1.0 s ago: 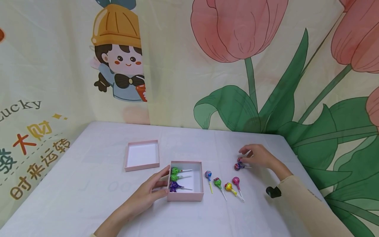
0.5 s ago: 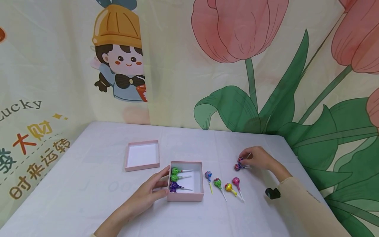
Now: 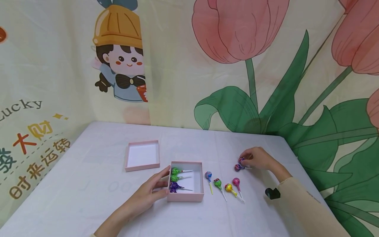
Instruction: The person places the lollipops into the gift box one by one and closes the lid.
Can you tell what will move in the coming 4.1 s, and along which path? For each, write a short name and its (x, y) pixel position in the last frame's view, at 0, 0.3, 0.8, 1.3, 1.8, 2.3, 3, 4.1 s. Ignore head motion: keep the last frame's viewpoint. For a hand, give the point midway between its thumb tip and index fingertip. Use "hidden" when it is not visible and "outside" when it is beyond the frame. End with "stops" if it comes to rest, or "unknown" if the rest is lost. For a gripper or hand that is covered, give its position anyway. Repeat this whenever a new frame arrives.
purple lollipop: (242, 160) (242, 157) (231, 151) (218, 153) (212, 156) (194, 159) (181, 167) (180, 173)
right hand: (230, 160) (229, 157) (219, 152) (207, 154) (200, 157) (182, 160) (171, 167) (169, 172)

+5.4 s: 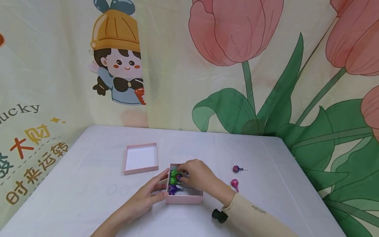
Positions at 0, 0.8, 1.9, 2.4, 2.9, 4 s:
purple lollipop: (237, 169) hidden (237, 168) (237, 168) (230, 162) (182, 169)
right hand: (169, 174) (211, 159) (226, 167) (225, 168) (218, 164) (172, 170)

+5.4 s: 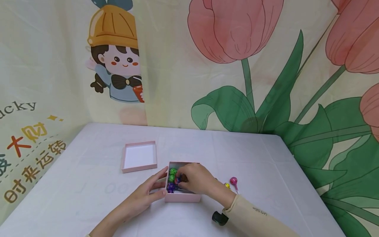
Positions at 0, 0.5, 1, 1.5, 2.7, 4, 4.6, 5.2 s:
pink lollipop: (234, 182) (234, 182) (234, 182) (234, 182) (234, 182) (233, 181) (232, 180) (225, 173)
right hand: (168, 180) (168, 180) (168, 181) (181, 167) (219, 172) (222, 182) (219, 181) (212, 174)

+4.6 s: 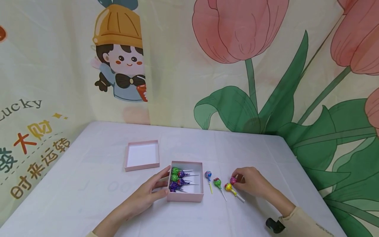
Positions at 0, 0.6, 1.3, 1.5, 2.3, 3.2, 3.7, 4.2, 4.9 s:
pink lollipop: (234, 180) (227, 173) (198, 167) (192, 169) (181, 182) (181, 188) stops
right hand: (221, 181) (214, 174) (188, 168) (181, 169) (170, 183) (171, 188) (171, 187) (178, 177) (210, 170)

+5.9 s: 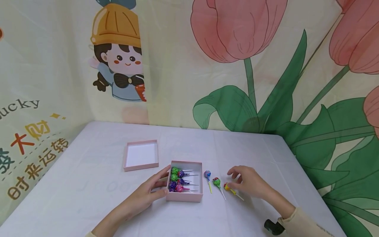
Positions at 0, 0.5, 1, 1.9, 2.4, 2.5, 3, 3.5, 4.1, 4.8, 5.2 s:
yellow lollipop: (229, 188) (228, 186) (228, 186) (224, 176) (208, 166) (203, 165) (192, 164) (185, 163) (184, 168) (183, 172) (182, 174)
right hand: (217, 180) (216, 185) (215, 187) (211, 177) (197, 168) (192, 167) (181, 165) (175, 165) (173, 169) (172, 172) (172, 174)

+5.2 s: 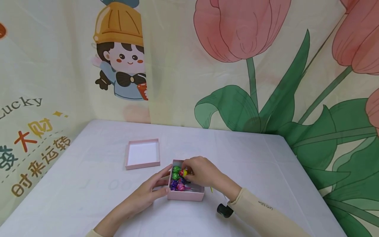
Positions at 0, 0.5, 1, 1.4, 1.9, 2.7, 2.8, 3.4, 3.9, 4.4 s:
right hand: (173, 173) (173, 173) (173, 174) (174, 171) (183, 164) (206, 162) (207, 163) (210, 173) (207, 178) (206, 181)

